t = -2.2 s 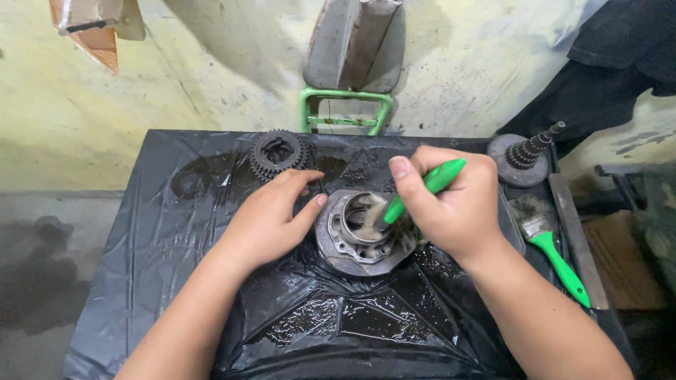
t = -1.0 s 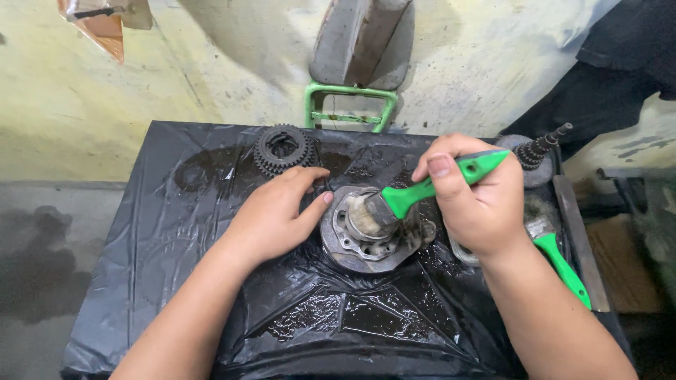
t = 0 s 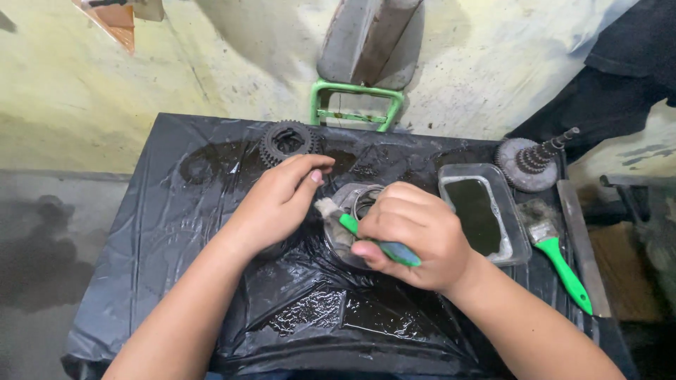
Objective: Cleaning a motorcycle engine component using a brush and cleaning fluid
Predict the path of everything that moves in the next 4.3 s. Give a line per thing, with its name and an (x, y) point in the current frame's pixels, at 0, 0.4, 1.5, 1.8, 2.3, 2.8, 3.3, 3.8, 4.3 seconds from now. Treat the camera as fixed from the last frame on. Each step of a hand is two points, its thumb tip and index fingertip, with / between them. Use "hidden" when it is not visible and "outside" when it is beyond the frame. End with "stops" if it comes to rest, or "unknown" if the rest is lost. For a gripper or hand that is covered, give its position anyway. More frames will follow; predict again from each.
green-handled paintbrush with pale bristles: (361, 230) (374, 247) (379, 255) (360, 243) (345, 210) (352, 236) (417, 220) (430, 159) (401, 159)
left hand: (317, 174)/(336, 164) (317, 175)/(334, 163) (310, 171)/(328, 164) (310, 175)/(322, 150) (292, 157)/(286, 126) (296, 159)/(290, 127) (300, 161)/(293, 129) stops
right hand: (356, 242)/(358, 241) (373, 226)/(380, 245) (360, 244)/(379, 259) (354, 238)/(359, 244) (336, 213)/(342, 213) (342, 232)/(348, 241) (401, 185)/(411, 214) (439, 117)/(428, 148) (410, 136)/(403, 145)

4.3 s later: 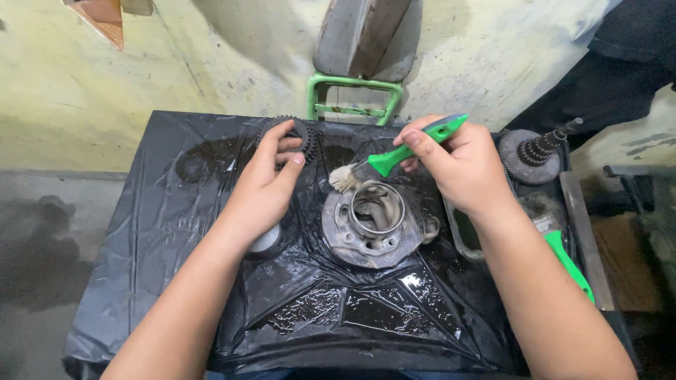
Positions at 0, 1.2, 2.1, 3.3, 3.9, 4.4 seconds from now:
green-handled paintbrush with pale bristles: (399, 153) (426, 142) (398, 168) (418, 160) (426, 165) (449, 167)
left hand: (298, 157)/(291, 124) (303, 160)/(304, 136) (307, 162)/(308, 139) (309, 166)/(309, 142) stops
right hand: (409, 129)/(401, 139) (445, 106)/(423, 132) (397, 154)/(390, 165) (429, 129)/(408, 149) (433, 135)/(416, 157) (453, 132)/(435, 156)

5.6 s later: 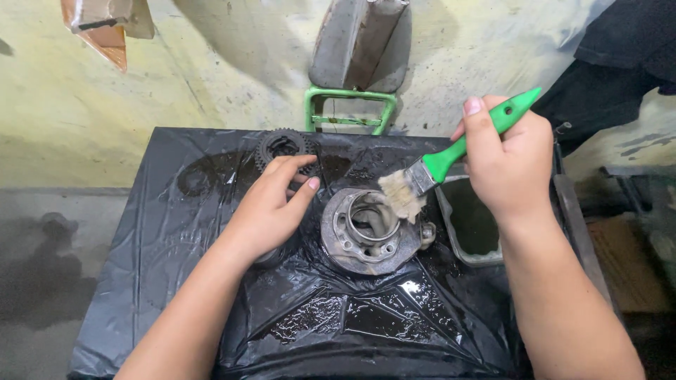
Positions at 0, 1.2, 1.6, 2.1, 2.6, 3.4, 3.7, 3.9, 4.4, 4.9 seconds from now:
green-handled paintbrush with pale bristles: (454, 153) (423, 208) (427, 180) (423, 164) (394, 163) (367, 189) (354, 211) (358, 235) (403, 246) (410, 232)
left hand: (313, 184)/(315, 160) (316, 186)/(318, 163) (314, 187)/(317, 164) (315, 185)/(316, 162) (304, 174)/(305, 149) (295, 167)/(296, 142) (295, 168)/(296, 143) (296, 169)/(298, 145) (300, 171)/(301, 148) (301, 173)/(302, 149)
right hand: (476, 100)/(455, 136) (391, 191)/(439, 201) (409, 145)/(427, 165) (417, 135)/(418, 161) (400, 136)/(391, 154) (372, 191)/(381, 176) (352, 221)/(357, 204) (360, 230)/(363, 226) (391, 223)/(399, 222) (388, 206)/(425, 215)

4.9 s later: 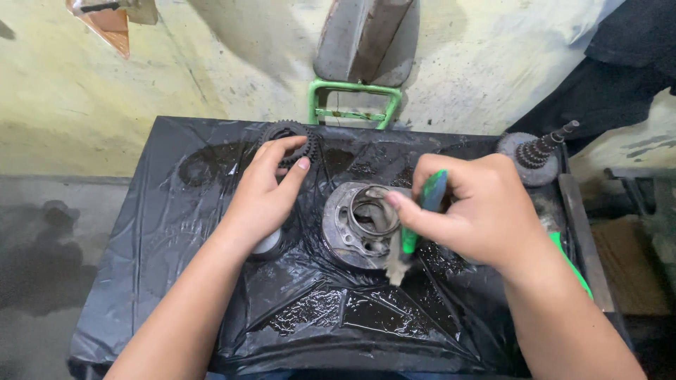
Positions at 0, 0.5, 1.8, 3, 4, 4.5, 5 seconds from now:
green-handled paintbrush with pale bristles: (413, 227) (423, 193) (406, 161) (409, 230) (367, 203) (408, 227) (426, 165)
right hand: (392, 200)/(429, 210) (393, 165)/(441, 175) (397, 140)/(414, 154) (382, 194)/(412, 216) (352, 203)/(368, 199) (385, 196)/(413, 215) (408, 141)/(433, 159)

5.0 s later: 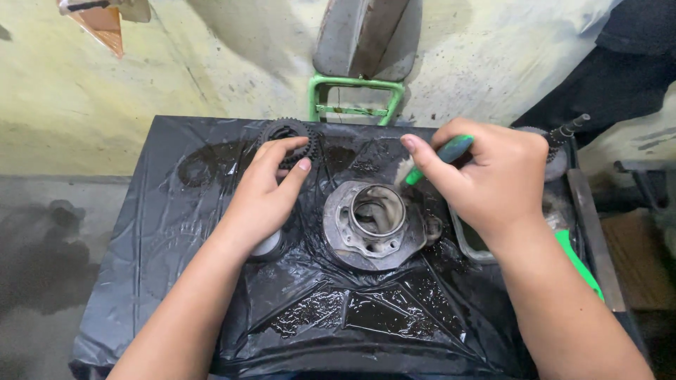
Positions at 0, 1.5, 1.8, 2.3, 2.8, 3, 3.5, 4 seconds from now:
green-handled paintbrush with pale bristles: (429, 165) (367, 240) (355, 220) (353, 226) (365, 243) (352, 238) (353, 251) (414, 231)
right hand: (410, 140)/(437, 157) (339, 247)/(370, 236) (329, 239)/(361, 223) (331, 242)/(359, 234) (343, 252)/(370, 244) (325, 262)/(354, 245) (332, 285)/(361, 265) (407, 187)/(428, 217)

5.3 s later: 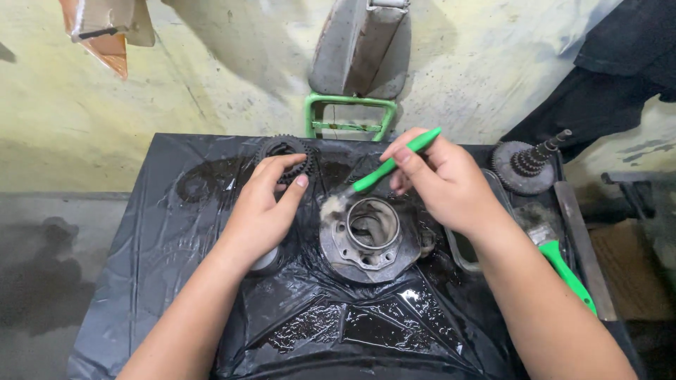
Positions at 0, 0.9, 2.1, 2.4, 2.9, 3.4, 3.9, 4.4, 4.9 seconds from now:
green-handled paintbrush with pale bristles: (380, 172) (403, 173) (467, 196) (470, 208) (468, 200) (470, 216) (466, 222) (469, 203) (470, 195)
right hand: (399, 148)/(386, 157) (396, 153)/(396, 166) (479, 177)/(466, 189) (476, 186)/(464, 204) (477, 183)/(463, 196) (474, 192)/(462, 212) (471, 192)/(458, 214) (478, 171)/(465, 195) (483, 169)/(469, 187)

